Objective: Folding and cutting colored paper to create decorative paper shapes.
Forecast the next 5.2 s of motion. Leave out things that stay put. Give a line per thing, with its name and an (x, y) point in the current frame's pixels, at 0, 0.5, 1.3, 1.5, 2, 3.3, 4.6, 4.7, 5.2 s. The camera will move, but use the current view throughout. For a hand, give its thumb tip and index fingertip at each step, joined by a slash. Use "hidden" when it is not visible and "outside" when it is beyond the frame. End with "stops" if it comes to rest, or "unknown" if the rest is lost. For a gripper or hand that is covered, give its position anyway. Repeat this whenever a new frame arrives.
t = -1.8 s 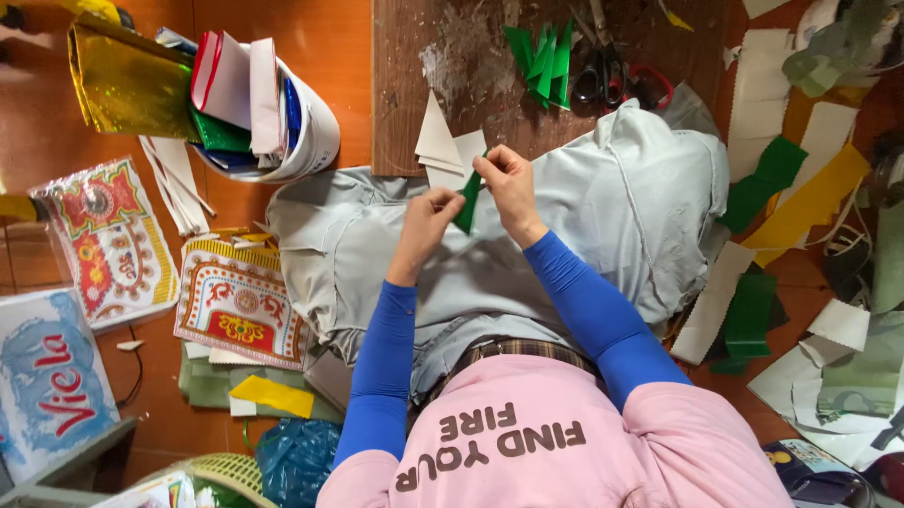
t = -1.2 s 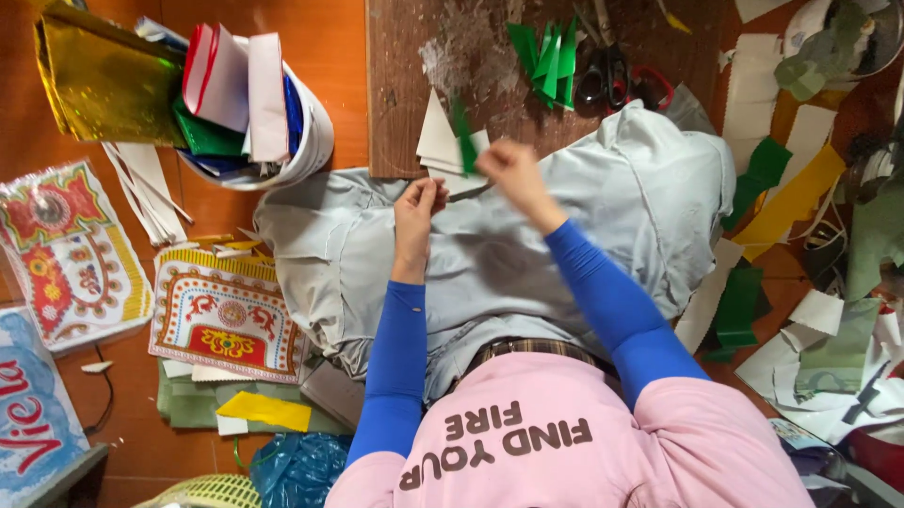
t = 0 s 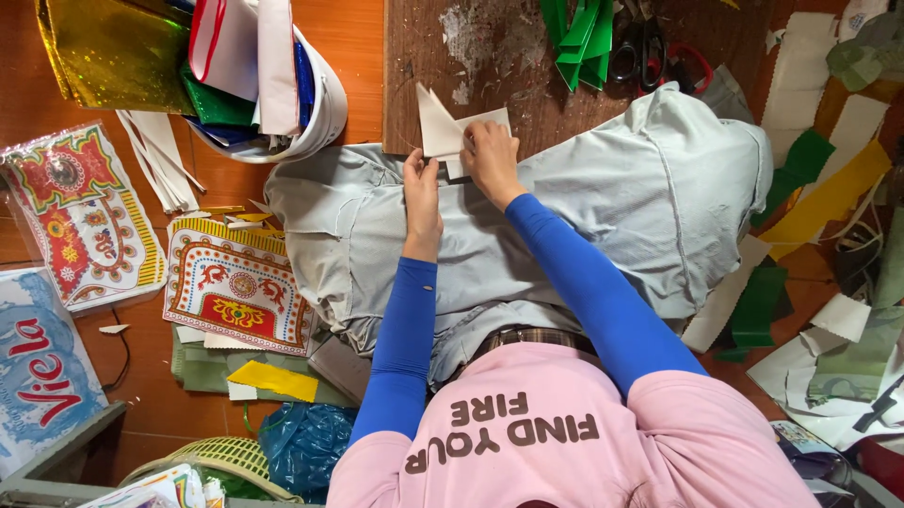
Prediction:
red-handled scissors: (681, 63) (681, 63) (681, 63) (681, 63) (681, 63) (758, 89) (433, 282) (433, 283) (440, 279)
green foil paper with white backing: (480, 133) (474, 136) (496, 103) (483, 134) (416, 189) (442, 203) (330, 219) (335, 217) (341, 216)
left hand: (433, 159)/(425, 146) (441, 162)/(438, 150) (438, 155)/(437, 145) (446, 158)/(441, 142) (386, 186)/(388, 178) (434, 210)/(433, 194) (372, 210)/(354, 174) stops
right hand: (464, 150)/(470, 134) (463, 154)/(460, 141) (534, 97)/(531, 99) (523, 126)/(518, 135) (519, 137)/(513, 130) (773, 100)/(797, 77) (457, 296)/(440, 270) (454, 296)/(439, 270) (459, 294)/(448, 272)

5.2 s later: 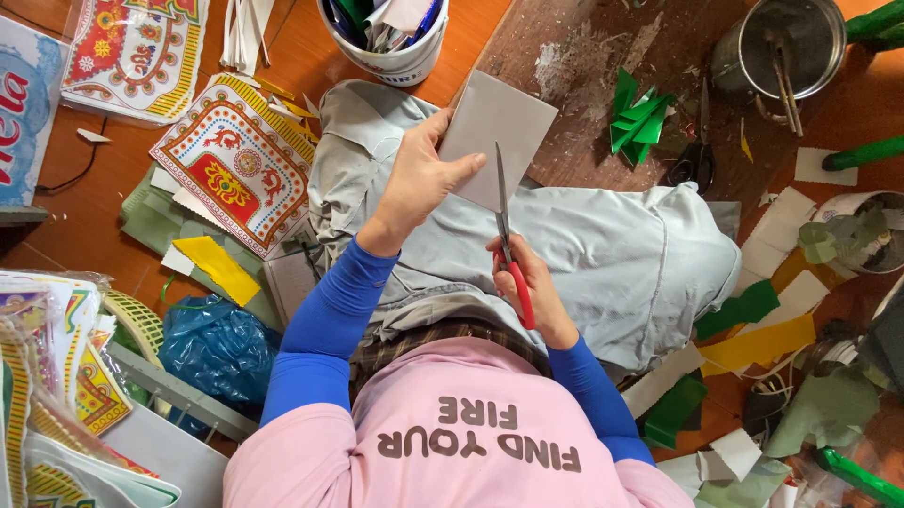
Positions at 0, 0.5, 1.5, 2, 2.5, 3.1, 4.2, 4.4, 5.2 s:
red-handled scissors: (507, 247) (502, 244) (524, 218) (520, 168) (527, 141) (582, 123) stops
green foil paper with white backing: (497, 138) (490, 137) (523, 157) (512, 121) (492, 100) (504, 156) (497, 161) (475, 142) (484, 167)
left hand: (482, 158)/(481, 121) (478, 159)/(474, 119) (516, 147)/(526, 102) (510, 111)/(515, 77) (491, 74)/(492, 49) (494, 128)/(503, 115) (486, 135)/(495, 147) (455, 113)/(460, 132) (478, 135)/(480, 127)
right hand: (494, 273)/(490, 250) (490, 267)/(486, 258) (508, 225)/(502, 221) (508, 168)/(514, 187) (516, 114)/(522, 131) (530, 158)/(518, 150) (516, 172)/(515, 169) (539, 162)/(533, 162) (548, 150)/(588, 101)

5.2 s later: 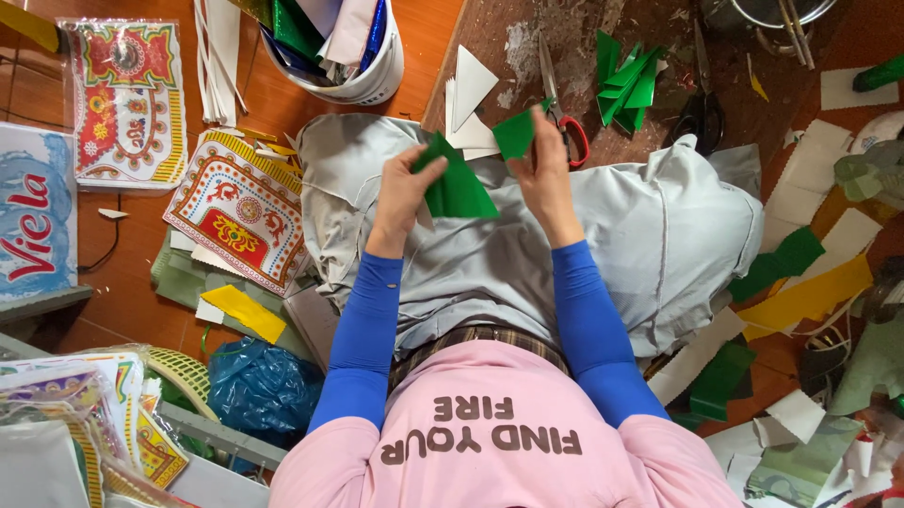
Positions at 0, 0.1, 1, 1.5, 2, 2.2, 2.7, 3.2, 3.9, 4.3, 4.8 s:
green foil paper with white backing: (455, 188) (465, 206) (463, 158) (467, 202) (469, 207) (461, 221) (468, 208) (474, 214) (477, 217) stops
left hand: (441, 159)/(443, 150) (459, 176)/(458, 153) (453, 174)/(455, 171) (445, 192)/(459, 182) (439, 195)/(455, 194) (469, 187)/(472, 186) (474, 185)/(475, 183) (479, 183)/(479, 183) stops
right hand: (513, 158)/(536, 107) (493, 183)/(499, 127) (501, 170)/(501, 166) (523, 181)/(515, 179) (522, 192)/(514, 191) (507, 196)/(499, 197) (499, 186)/(491, 159) (490, 179)/(491, 175) (496, 171)/(491, 173) stops

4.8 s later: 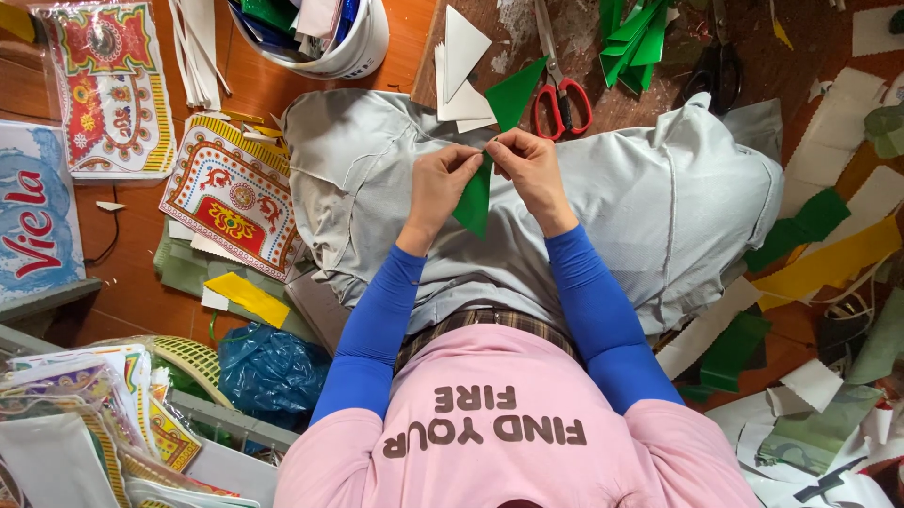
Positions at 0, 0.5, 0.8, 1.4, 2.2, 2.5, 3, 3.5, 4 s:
green foil paper with white backing: (475, 199) (478, 201) (482, 200) (494, 190) (498, 163) (469, 146) (461, 206) (471, 193) (476, 191)
left hand: (478, 156)/(479, 156) (480, 156)/(482, 156) (482, 158)/(485, 161) (486, 166)/(489, 169) (465, 153)/(475, 157) (463, 154)/(468, 148) (461, 195)/(484, 162) (483, 177)/(490, 191) (488, 179)/(489, 195)
right hand: (490, 144)/(489, 149) (491, 144)/(487, 147) (499, 134)/(490, 144) (498, 142)/(502, 147) (529, 120)/(532, 129) (510, 138)/(507, 132) (503, 180)/(490, 179) (489, 161)/(477, 153) (496, 146)/(490, 151)

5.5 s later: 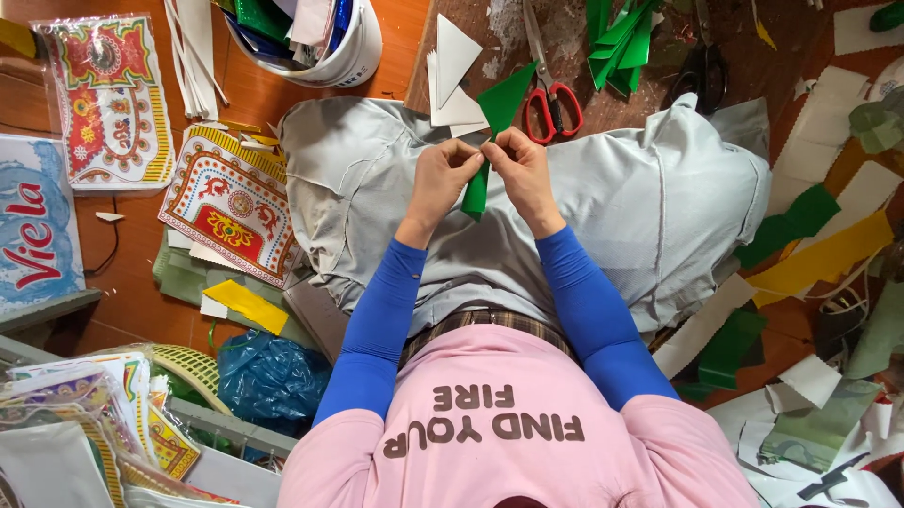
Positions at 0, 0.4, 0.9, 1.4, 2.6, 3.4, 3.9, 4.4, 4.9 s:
green foil paper with white backing: (476, 189) (484, 189) (496, 176) (490, 148) (628, 27) stops
green foil paper triangle: (504, 97) (504, 97) (504, 97) (504, 97) (517, 141) (475, 104) (478, 117) (483, 123) (480, 129)
left hand: (483, 156)/(482, 159) (483, 167)/(481, 169) (471, 192)/(469, 195) (483, 147)/(485, 147) (505, 135)/(503, 125) (473, 109)/(473, 100) (476, 108)/(486, 107) (487, 111)/(495, 113) (499, 121)/(495, 115)
right hand: (485, 145)/(490, 152) (489, 144)/(492, 151) (512, 130)/(511, 135) (494, 166)/(496, 167) outside (490, 126)/(497, 115) (489, 138)/(499, 130) (485, 143)/(501, 136) (484, 149)/(497, 138)

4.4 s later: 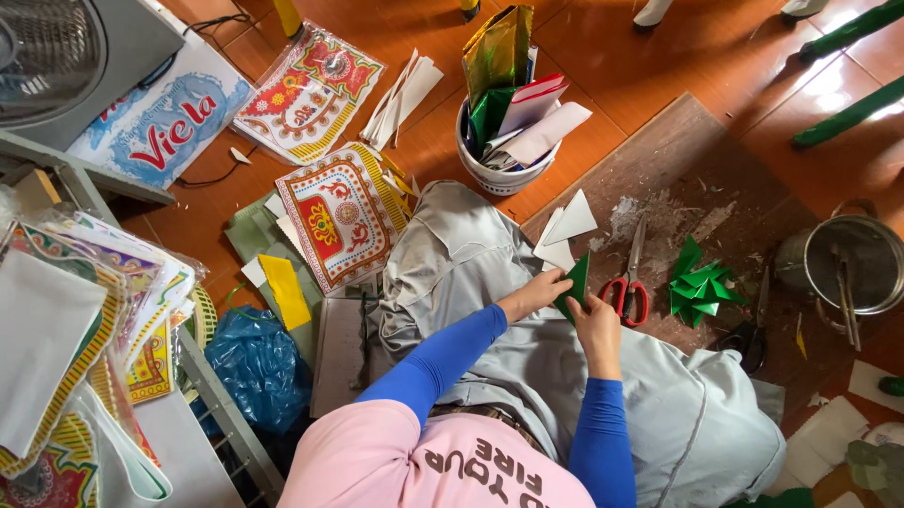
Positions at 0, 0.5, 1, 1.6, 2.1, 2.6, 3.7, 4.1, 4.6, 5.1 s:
green foil paper triangle: (573, 286) (572, 288) (567, 290) (561, 284) (569, 285) (566, 285) (570, 293) (567, 297) (567, 302) (571, 315)
left hand: (574, 281)/(574, 286) (583, 292)/(578, 287) (566, 282)/(573, 279) (554, 284)/(562, 278) (558, 277)/(561, 277) (557, 275)/(560, 280) (550, 272)/(560, 278) (552, 281)/(557, 288) (559, 294)/(564, 293) (563, 307)/(566, 309)
right hand: (568, 300)/(579, 303) (565, 303)/(576, 302) (579, 296)/(584, 299) (555, 302)/(560, 300) (553, 303)/(565, 307) (552, 305)/(561, 306) (579, 297)/(592, 290) (575, 300)/(586, 309) (574, 297)/(582, 298) (597, 294)/(600, 297)

